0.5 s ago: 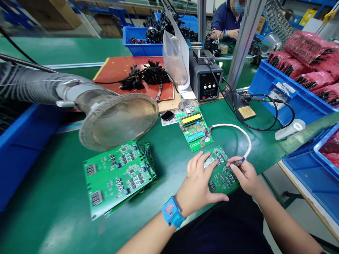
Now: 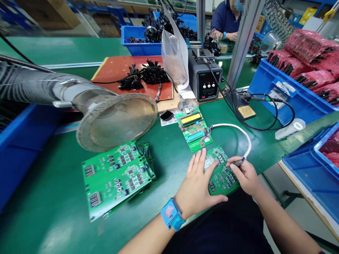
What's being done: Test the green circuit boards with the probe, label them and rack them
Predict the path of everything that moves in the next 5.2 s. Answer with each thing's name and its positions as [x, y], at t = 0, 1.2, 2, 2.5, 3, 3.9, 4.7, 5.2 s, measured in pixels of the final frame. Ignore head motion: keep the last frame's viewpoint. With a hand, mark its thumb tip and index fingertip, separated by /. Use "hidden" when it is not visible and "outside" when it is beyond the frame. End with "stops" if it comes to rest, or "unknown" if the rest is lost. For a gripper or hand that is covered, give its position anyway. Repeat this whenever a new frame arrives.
test probe with white cable: [237, 163] [237, 162] [245, 161] [244, 164] [223, 159] [222, 153] stops
green circuit board: [219, 174] [219, 173] [173, 180] [112, 183] stops
green circuit board: hidden hidden [218, 177] [218, 177] [214, 178] [207, 180] stops
left hand: [225, 200]/[219, 162] [223, 194]/[218, 161] [181, 210]/[172, 164] [146, 201]/[144, 171] unknown
right hand: [232, 165]/[228, 162] [232, 165]/[227, 163] [242, 160]/[239, 155] [242, 161]/[238, 157] [219, 158]/[214, 155] [216, 155]/[213, 152] [214, 155]/[211, 154] [214, 154]/[210, 153]

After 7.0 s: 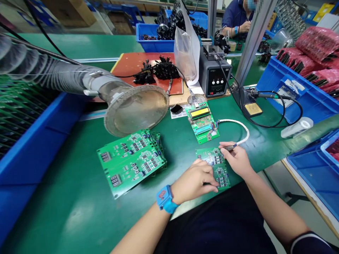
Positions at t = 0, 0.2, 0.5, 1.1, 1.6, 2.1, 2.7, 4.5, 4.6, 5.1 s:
test probe with white cable: [228, 148] [235, 166] [234, 168] [231, 168] [232, 167] [232, 167] [231, 167] hidden [250, 154] [250, 154]
green circuit board: [213, 170] [213, 170] [213, 170] [213, 170] [213, 170] [213, 170] [213, 170] [135, 169] [131, 169] [134, 163]
left hand: [220, 194]/[218, 190] [220, 194]/[219, 191] [220, 194]/[219, 190] [220, 194]/[219, 190] [219, 195]/[218, 191] [219, 195]/[218, 190] [219, 195]/[218, 190] [155, 204]/[145, 148] [145, 201]/[140, 149] [119, 164]/[133, 159]
right hand: [222, 151]/[219, 148] [227, 166]/[223, 162] [227, 169]/[223, 167] [225, 170]/[221, 167] stops

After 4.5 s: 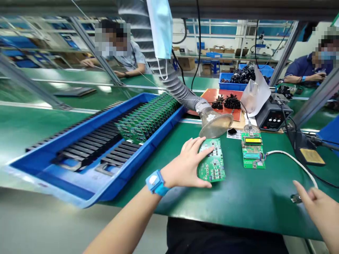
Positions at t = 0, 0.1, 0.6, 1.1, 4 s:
green circuit board: [210, 160] [206, 159] [204, 156] hidden hidden
stack of green circuit boards: [211, 166] [211, 166] [204, 160] [205, 170] [207, 170]
left hand: [212, 192]/[216, 149] [207, 186]/[211, 149] [200, 154]/[201, 154] [202, 190]/[179, 156] [180, 178]/[189, 161]

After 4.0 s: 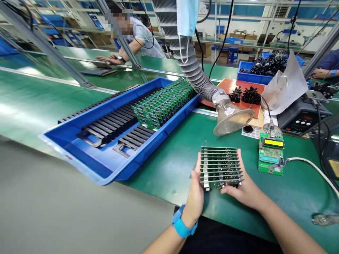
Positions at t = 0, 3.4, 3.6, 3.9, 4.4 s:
stack of green circuit boards: [221, 168] [188, 132] stops
pink bubble wrap bag: hidden [273, 190] [264, 192] [256, 185] [265, 180]
left hand: [192, 171]/[202, 154] [251, 203]/[241, 163] [244, 178]/[234, 154] [242, 166]/[242, 161] [255, 151]/[257, 154]
right hand: [220, 192]/[239, 151] [298, 188]/[288, 171] [269, 204]/[269, 174] [266, 177]/[259, 165] [257, 179]/[252, 178]

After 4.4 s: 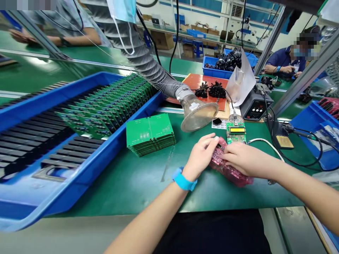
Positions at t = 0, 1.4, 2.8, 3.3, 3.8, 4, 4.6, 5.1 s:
pink bubble wrap bag: [230, 164] [239, 165] [229, 176] [232, 176] [235, 175] [232, 177] [231, 177] [235, 175]
batch of green circuit boards: hidden [220, 171] [179, 175] [186, 173] stops
left hand: [220, 141]/[223, 143] [224, 167]/[214, 149] [175, 164]/[179, 158] [205, 170]/[191, 152] [217, 181]/[194, 157] [204, 169]/[191, 155] [204, 168]/[190, 154] [231, 206]/[237, 188]
right hand: [225, 165]/[222, 165] [250, 135]/[232, 144] [238, 170]/[239, 174] unknown

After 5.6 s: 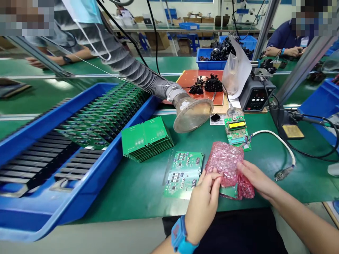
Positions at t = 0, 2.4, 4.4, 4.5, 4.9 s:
batch of green circuit boards: [184, 174] hidden [191, 171] [198, 170] [217, 180]

